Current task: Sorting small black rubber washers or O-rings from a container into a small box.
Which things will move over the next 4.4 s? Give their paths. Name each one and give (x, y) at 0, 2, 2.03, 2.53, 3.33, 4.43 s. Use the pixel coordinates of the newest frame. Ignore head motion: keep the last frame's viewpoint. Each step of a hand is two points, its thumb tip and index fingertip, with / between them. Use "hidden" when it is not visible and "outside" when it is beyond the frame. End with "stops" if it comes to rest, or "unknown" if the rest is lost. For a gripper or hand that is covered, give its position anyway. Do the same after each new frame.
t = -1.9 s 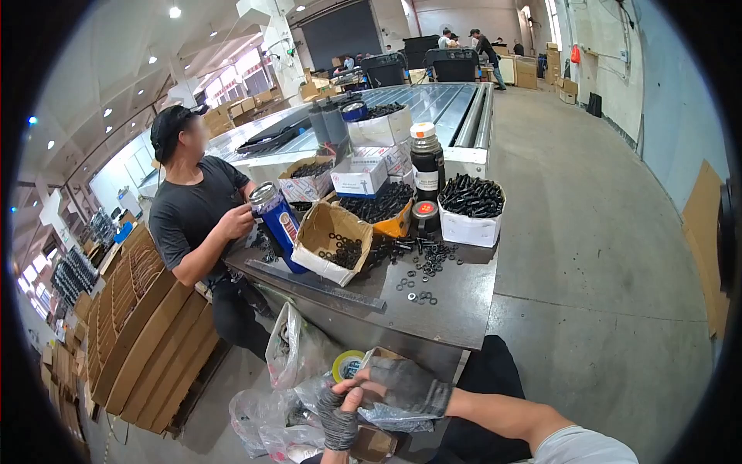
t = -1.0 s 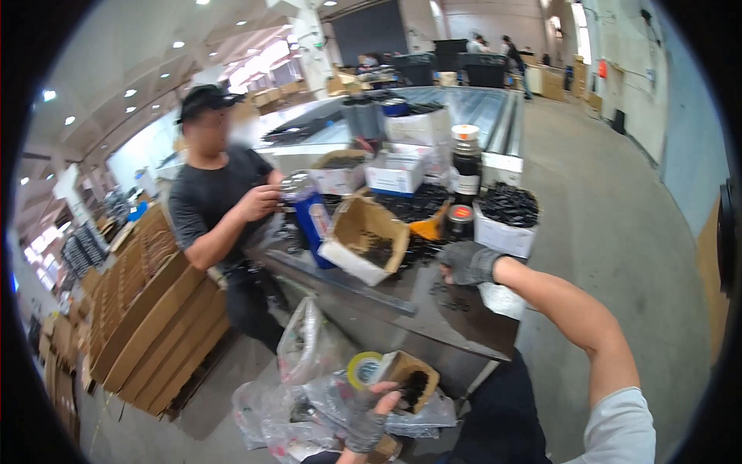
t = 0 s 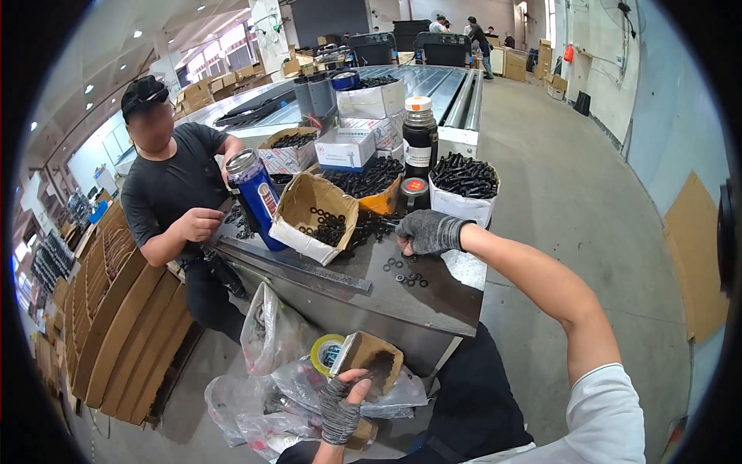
handful of black bolts with washers: hidden (386, 382) (387, 383) (386, 383) (382, 368) (358, 371)
left hand: (368, 382)/(366, 373) (380, 387)/(377, 377) (381, 388)/(378, 378) (383, 387)/(381, 376) (374, 374)/(374, 365) (354, 377)/(348, 368)
right hand: (411, 252)/(409, 246) (376, 262)/(372, 260) (379, 266)/(374, 263) (410, 318)/(399, 297) (424, 328)/(411, 319) (368, 367)/(363, 365)

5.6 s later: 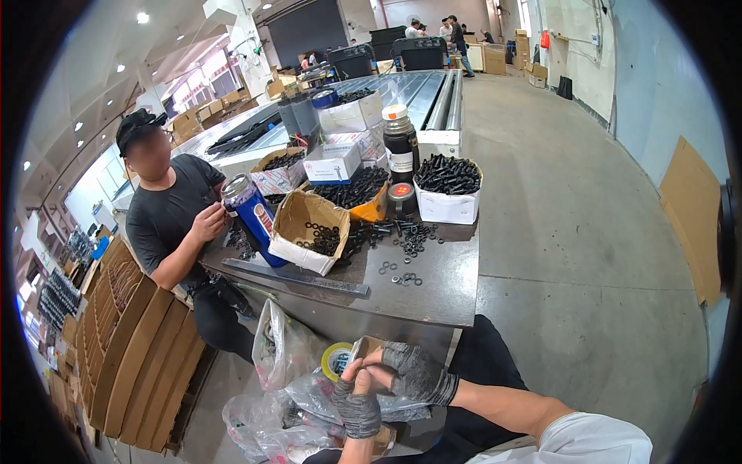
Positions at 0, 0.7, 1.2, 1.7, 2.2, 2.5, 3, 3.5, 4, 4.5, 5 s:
left hand: (362, 372)/(362, 360) (369, 370)/(370, 360) (374, 372)/(373, 362) (376, 372)/(374, 361) (379, 373)/(378, 363) (380, 372)/(383, 362) (371, 376)/(373, 366) (367, 369)/(366, 362) (374, 368)/(380, 361) (365, 371)/(377, 361) (380, 372)/(378, 358)
right hand: (373, 373)/(365, 360) (421, 267)/(414, 259) (428, 291)/(425, 281) (440, 307)/(435, 298) (437, 306)/(432, 298) (418, 345)/(416, 334) (387, 365)/(381, 359) (381, 359)/(371, 351) (382, 363)/(374, 357) (383, 356)/(377, 355) (389, 370)/(382, 362)

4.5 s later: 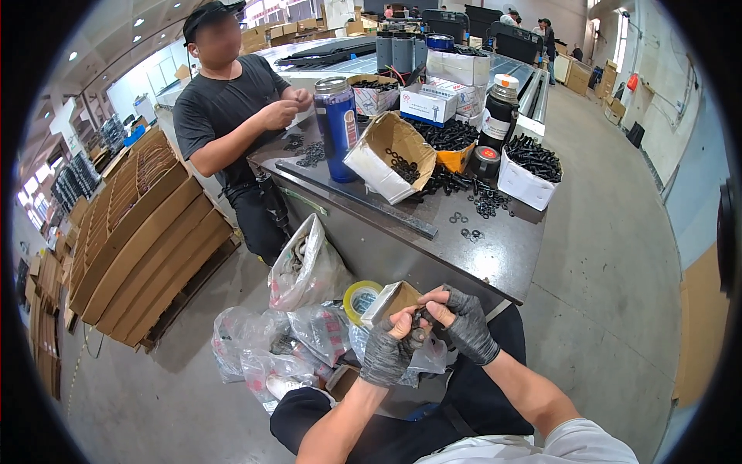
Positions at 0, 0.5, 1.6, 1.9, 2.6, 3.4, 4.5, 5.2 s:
left hand: (404, 316)/(417, 309) (418, 322)/(418, 307) (414, 358)/(415, 355) (421, 364)/(420, 360) (438, 369)/(443, 365) (447, 366)/(453, 364) (452, 365)/(455, 361) (448, 351)/(443, 332)
right hand: (430, 305)/(422, 303) (430, 321)/(426, 311) (416, 328)/(405, 319) (421, 367)/(406, 359) (476, 362)/(452, 350) (421, 206)/(420, 190) (450, 223)/(445, 216) (467, 232)/(462, 222)

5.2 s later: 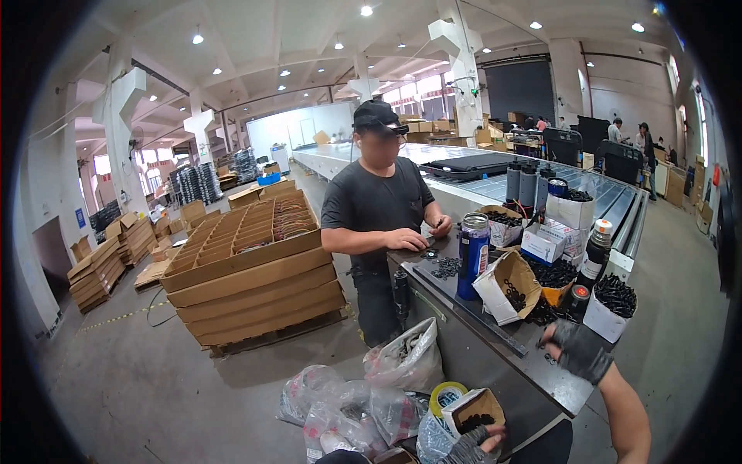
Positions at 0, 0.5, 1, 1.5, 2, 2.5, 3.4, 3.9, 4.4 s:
bunch of black bolts with washers: (543, 343) (497, 432) (495, 421) (494, 422) (489, 425) (494, 421) (493, 431) stops
left hand: (502, 445)/(504, 430) (497, 434)/(501, 424) (490, 424)/(490, 415) (488, 424)/(488, 418) (483, 424)/(484, 418) (485, 423)/(487, 419) (487, 431)/(488, 424) stops
right hand: (545, 354)/(543, 346) (502, 432)/(502, 425) (503, 421)/(505, 413) (539, 351)/(547, 348) (585, 339)/(581, 329) (561, 351)/(563, 343) (566, 366)/(566, 356) (554, 366)/(555, 356) (559, 390)/(556, 376)

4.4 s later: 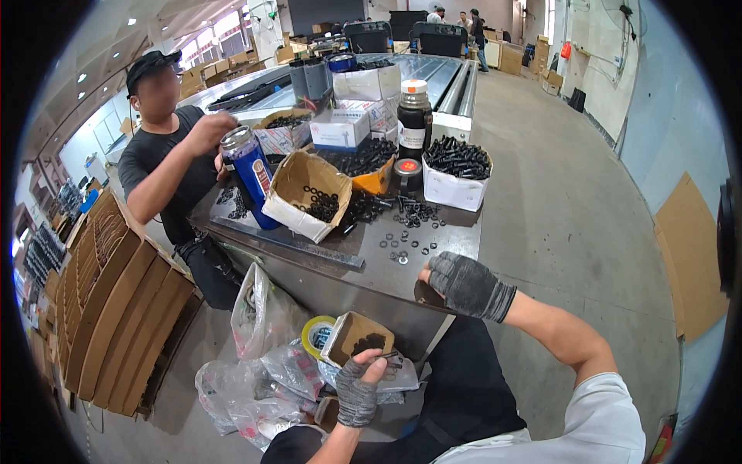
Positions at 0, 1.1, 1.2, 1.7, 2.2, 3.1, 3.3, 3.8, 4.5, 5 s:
left hand: (382, 362)/(379, 353) (373, 361)/(375, 353) (372, 360)/(374, 353) (373, 360)/(371, 353) (368, 356)/(377, 354) (377, 358)/(383, 341) (375, 362)/(376, 351) (372, 359)/(370, 350) (370, 360)/(371, 350) (359, 355)/(359, 344)
right hand: (435, 290)/(422, 276) (388, 344)/(380, 339) (389, 344)/(381, 338) (387, 344)/(383, 341) (385, 345)/(379, 344) (384, 355)/(375, 348) (388, 359)/(381, 352) (428, 255)/(430, 246) (414, 257)/(410, 249) (397, 341)/(393, 332)

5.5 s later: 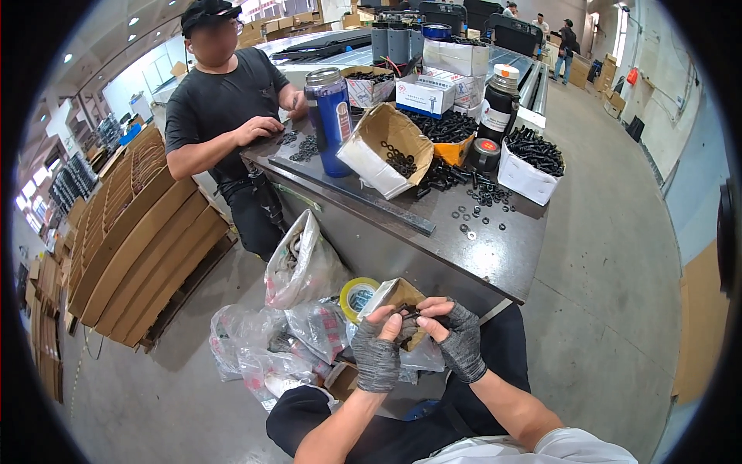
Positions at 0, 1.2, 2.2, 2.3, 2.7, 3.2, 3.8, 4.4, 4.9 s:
left hand: (396, 317)/(393, 307) (400, 317)/(402, 306) (402, 363)/(398, 363) (403, 361)/(401, 363) (399, 357)/(399, 360) (413, 365)/(409, 369) (426, 366)/(424, 366) (423, 360)/(421, 355) (433, 229)/(435, 220)
right hand: (422, 322)/(425, 315) (413, 317)/(405, 307) (392, 343)/(384, 331) (390, 348)/(382, 335) (412, 336)/(401, 326) (495, 235)/(493, 220) (475, 220)/(476, 211) (441, 185)/(442, 181) (450, 195)/(450, 191)

